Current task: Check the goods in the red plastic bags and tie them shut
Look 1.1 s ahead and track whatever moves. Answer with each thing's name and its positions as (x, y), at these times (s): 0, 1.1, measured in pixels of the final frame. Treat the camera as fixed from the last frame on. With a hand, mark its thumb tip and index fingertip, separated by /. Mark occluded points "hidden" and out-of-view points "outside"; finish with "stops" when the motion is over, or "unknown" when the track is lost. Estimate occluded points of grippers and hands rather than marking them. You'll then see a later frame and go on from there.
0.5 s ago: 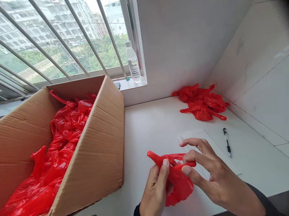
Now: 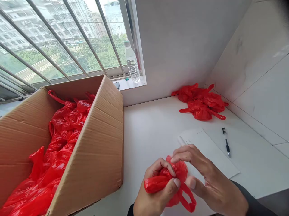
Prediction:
red plastic bag: (174, 182) (175, 172)
left hand: (180, 179)/(173, 179) (162, 172)/(162, 153)
right hand: (184, 181)/(173, 170) (180, 152)/(178, 156)

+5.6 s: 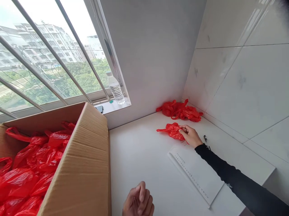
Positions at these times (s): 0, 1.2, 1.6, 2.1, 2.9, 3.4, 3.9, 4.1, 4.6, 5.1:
red plastic bag: (175, 131) (156, 176) (159, 178) (161, 180) (158, 181) (161, 184) (164, 188) (161, 188) stops
left hand: (140, 188)/(142, 204) (150, 186)/(152, 183) (155, 192)/(155, 179) (157, 197)/(161, 179) (139, 189)/(140, 182) (141, 192)/(142, 182) (149, 200)/(144, 199) (152, 201)/(147, 200) (154, 188)/(150, 186) (150, 185)/(148, 182)
right hand: (178, 129)/(179, 128) (168, 171)/(168, 175) (165, 178)/(162, 171) (168, 181)/(167, 181) (174, 167)/(174, 170) (183, 169)/(185, 174) outside (178, 202)/(175, 207) (166, 194)/(167, 196) (177, 195)/(171, 195)

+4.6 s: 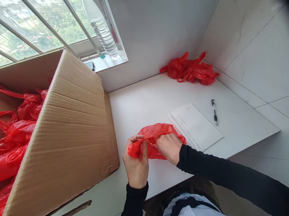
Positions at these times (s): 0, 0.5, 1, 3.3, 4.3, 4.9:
red plastic bag: (154, 138) (155, 140) (154, 140) (152, 141) (158, 148) (183, 182)
left hand: (147, 140)/(143, 138) (143, 138)/(142, 136) (144, 138)/(144, 135) (142, 137)/(142, 135) (128, 161)/(139, 146) (175, 158)/(176, 162)
right hand: (159, 144)/(160, 146) (169, 146)/(163, 145) (168, 142)/(163, 141) (160, 144)/(155, 140) (191, 133)/(186, 135) (173, 159)/(164, 155)

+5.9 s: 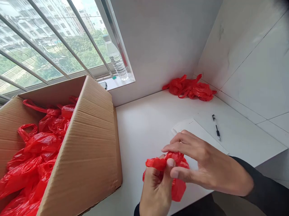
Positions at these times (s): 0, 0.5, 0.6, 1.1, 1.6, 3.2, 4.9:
red plastic bag: (174, 177) (170, 170) (171, 173) (171, 172) (166, 166) (162, 161) hidden
left hand: (173, 162)/(176, 175) (183, 174)/(175, 178) (179, 174)/(176, 174) (163, 165)/(169, 154) (150, 174)/(150, 158) (156, 171)/(160, 161) unknown
right hand: (170, 170)/(164, 157) (170, 168)/(161, 156) (169, 157)/(161, 157) (168, 153)/(166, 156) (181, 139)/(185, 145) unknown

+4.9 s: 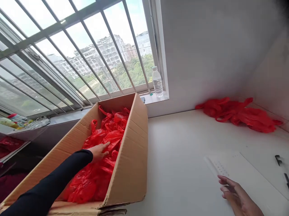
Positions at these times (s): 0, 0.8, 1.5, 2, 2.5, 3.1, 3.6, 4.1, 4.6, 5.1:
red plastic bag: (257, 119) (257, 119) (257, 120) (202, 171) (195, 171) (190, 172) (194, 174) (192, 174) (193, 173) (200, 180)
right hand: (223, 190)/(220, 179) (251, 133)/(254, 128) (265, 111)/(264, 113) (212, 158)/(207, 162) (209, 168)/(206, 159) (217, 170)/(216, 167) (216, 169)/(215, 171) (219, 167)/(216, 167) (218, 170)/(211, 168) (224, 177)/(212, 178)

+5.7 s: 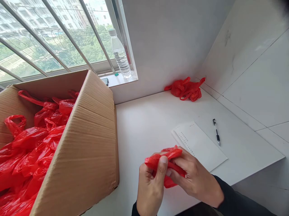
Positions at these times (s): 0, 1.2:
left hand: (166, 160)/(172, 167) (161, 165)/(171, 152)
right hand: (167, 170)/(163, 164) (171, 159)/(167, 163)

